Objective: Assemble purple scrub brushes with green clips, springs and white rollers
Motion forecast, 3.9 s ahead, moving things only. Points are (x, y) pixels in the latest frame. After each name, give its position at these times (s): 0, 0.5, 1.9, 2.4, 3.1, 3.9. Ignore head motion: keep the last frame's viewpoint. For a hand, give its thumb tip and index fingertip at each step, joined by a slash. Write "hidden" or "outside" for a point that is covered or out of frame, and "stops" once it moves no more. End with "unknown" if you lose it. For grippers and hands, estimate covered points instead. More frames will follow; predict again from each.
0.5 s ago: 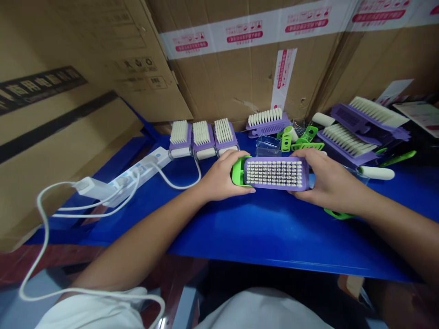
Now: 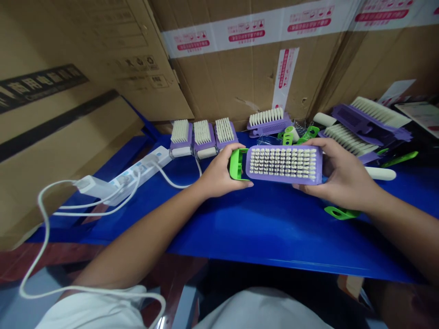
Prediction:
purple scrub brush with green end: (280, 164) (278, 168) (274, 175) stops
left hand: (252, 186)/(245, 149) (255, 195)/(245, 152) (253, 205)/(252, 158) (247, 208)/(251, 158) (250, 203)/(250, 160) (249, 201)/(249, 156)
right hand: (290, 183)/(289, 147) (285, 191)/(293, 155) (286, 197)/(289, 159) (284, 201)/(286, 160) (283, 199)/(283, 157) (282, 199)/(280, 161)

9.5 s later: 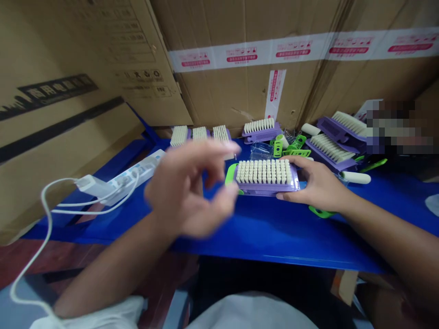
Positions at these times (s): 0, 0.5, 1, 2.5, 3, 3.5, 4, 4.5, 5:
purple scrub brush with green end: (263, 176) (267, 172) (266, 175) (264, 166) (267, 154) (265, 164) stops
right hand: (274, 197)/(274, 166) (273, 194)/(275, 162) (274, 198)/(276, 161) (275, 186)/(273, 157) (279, 175)/(275, 149) (276, 181)/(271, 153) stops

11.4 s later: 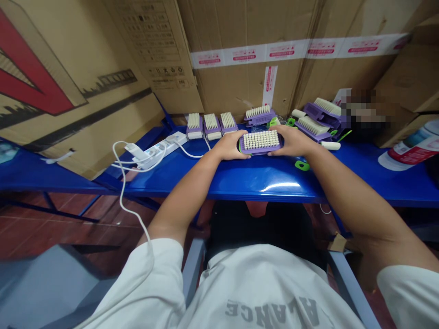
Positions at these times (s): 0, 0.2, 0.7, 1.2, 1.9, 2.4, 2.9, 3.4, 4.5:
purple scrub brush with green end: (261, 142) (261, 142) (261, 142) (260, 140) (243, 114) (242, 114) (252, 130) stops
green clip with metal spring: hidden hidden hidden hidden (290, 122) (290, 122) (290, 122) (289, 122) (301, 117)
left hand: (246, 158)/(249, 137) (247, 158)/(249, 136) (247, 158)/(249, 137) (248, 156)/(249, 133) (244, 133)/(234, 120) (242, 136)/(229, 115) (244, 143)/(244, 120) (240, 146)/(244, 126) (240, 141)/(243, 122)
right hand: (267, 156)/(263, 133) (267, 157)/(263, 133) (267, 156)/(263, 133) (266, 155)/(263, 130) (288, 121)/(296, 104) (299, 113)/(301, 95) (287, 139)/(281, 129) (289, 135)/(287, 130) (293, 122)/(296, 112)

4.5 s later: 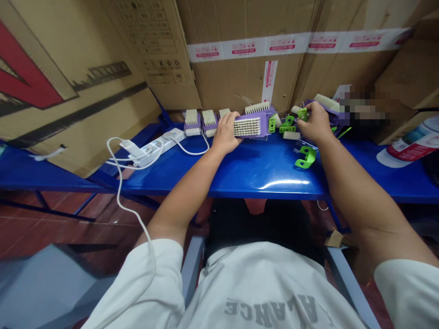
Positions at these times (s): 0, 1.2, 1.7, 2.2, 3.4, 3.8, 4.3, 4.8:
purple scrub brush with green end: (249, 126) (226, 109) (239, 118) (238, 118) (240, 122) (240, 123) stops
green clip with metal spring: (300, 113) (305, 100) (303, 102) (302, 104) (301, 108) (300, 109) (299, 110) (297, 111)
left hand: (239, 138)/(242, 118) (238, 126)/(220, 106) (241, 131)/(233, 108) (239, 134)/(232, 112) (237, 138)/(235, 115) (239, 139)/(237, 116) stops
right hand: (293, 119)/(296, 108) (296, 108)/(302, 97) (296, 103)/(304, 104) (303, 96)/(307, 106) (303, 104)/(306, 107) (301, 103)/(304, 108) (298, 106)/(303, 109) (296, 107)/(300, 109)

